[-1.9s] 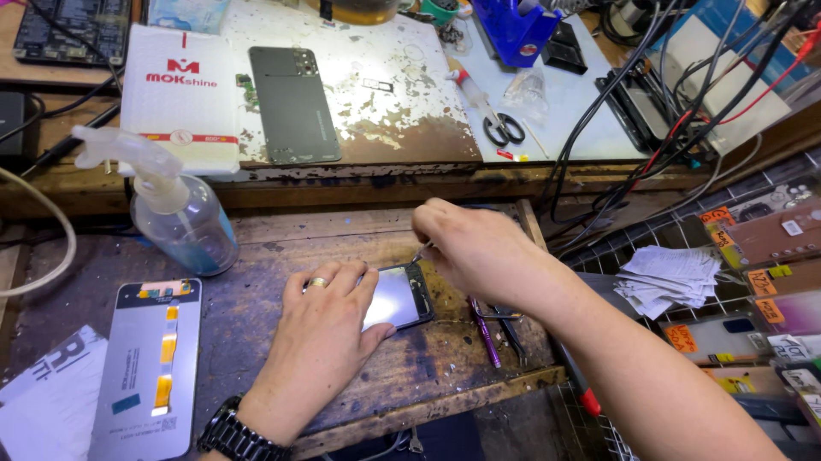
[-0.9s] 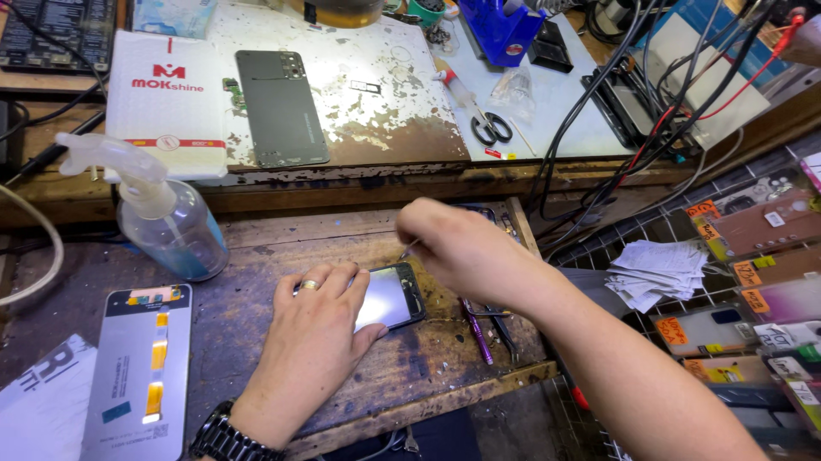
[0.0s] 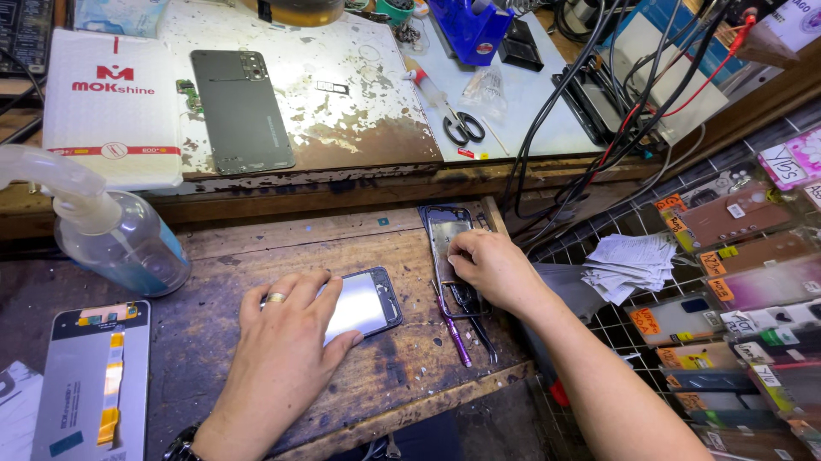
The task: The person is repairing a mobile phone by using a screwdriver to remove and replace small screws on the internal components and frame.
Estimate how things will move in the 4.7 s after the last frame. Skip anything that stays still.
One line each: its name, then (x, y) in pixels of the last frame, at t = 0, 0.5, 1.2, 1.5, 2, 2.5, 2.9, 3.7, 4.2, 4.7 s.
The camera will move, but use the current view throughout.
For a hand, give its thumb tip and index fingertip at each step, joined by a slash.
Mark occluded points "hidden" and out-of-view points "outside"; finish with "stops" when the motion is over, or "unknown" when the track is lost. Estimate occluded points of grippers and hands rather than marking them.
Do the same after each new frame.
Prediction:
silver precision screwdriver: (472, 302) (438, 340) (438, 298) (435, 308) (436, 309) (416, 277) (412, 272) (404, 271) (392, 279) (398, 268)
left hand: (356, 336)/(338, 277) (383, 312)/(382, 290) (349, 323)/(365, 334) (353, 329)/(370, 343) (362, 332)/(376, 340) (370, 310)/(379, 299) (360, 313)/(382, 289) (365, 322)/(363, 280) (354, 339)/(338, 280) (353, 340)/(338, 282)
right hand: (451, 259)/(453, 255) (392, 291)/(388, 296) (429, 314)/(469, 235) (427, 322)/(461, 264) (424, 324)/(460, 262) (407, 287)/(425, 242) (402, 279)/(416, 245) (392, 283)/(400, 268) (392, 284)/(403, 274) (381, 274)/(407, 259)

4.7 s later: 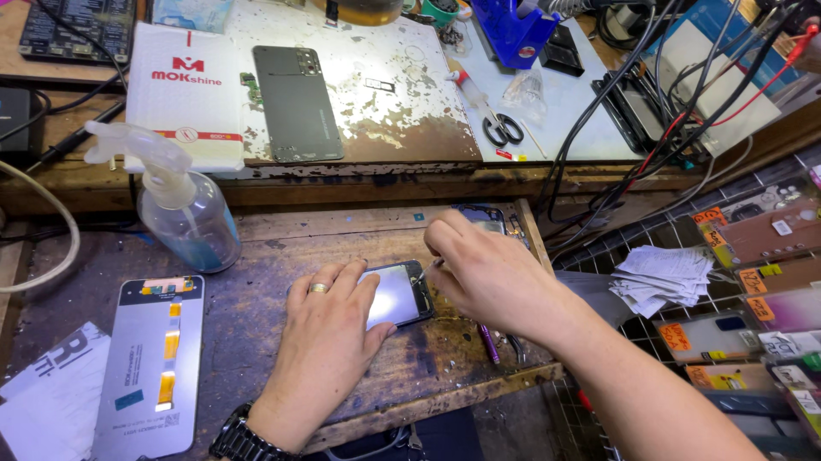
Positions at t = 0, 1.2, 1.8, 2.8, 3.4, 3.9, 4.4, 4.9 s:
silver precision screwdriver: (435, 264) (422, 270) (423, 274) (498, 265) (496, 269) (471, 361) (449, 369) (497, 322)
left hand: (388, 331)/(375, 275) (386, 332)/(374, 277) (386, 332)/(373, 275) (407, 333)/(394, 289) (381, 325)/(372, 292) (432, 342)/(426, 330) (416, 362)/(414, 351) (409, 363)/(420, 362)
right hand: (419, 269)/(444, 255) (418, 273)/(444, 268) (424, 280)/(435, 267) (486, 243)/(488, 237) (488, 236)/(491, 236) (446, 317)/(445, 324) (446, 341)/(437, 330) (474, 337)/(527, 265)

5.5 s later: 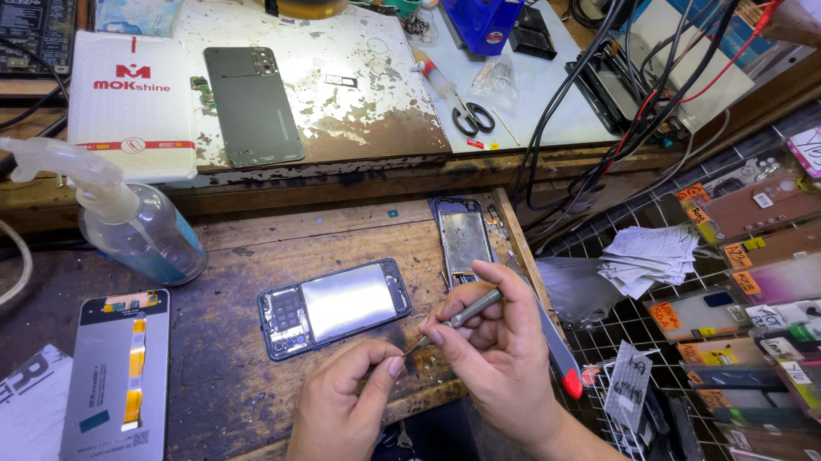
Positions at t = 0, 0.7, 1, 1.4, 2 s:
silver precision screwdriver: (459, 318) (436, 293) (432, 299) (413, 302) (410, 302)
left hand: (395, 363)/(397, 360) (380, 335)/(402, 304) (377, 339)/(403, 299) (360, 336)/(345, 275) (358, 337)/(344, 278)
right hand: (437, 336)/(475, 262) (418, 307)/(439, 270) (410, 308)/(428, 273) (408, 304)/(436, 298) (407, 306)/(430, 297)

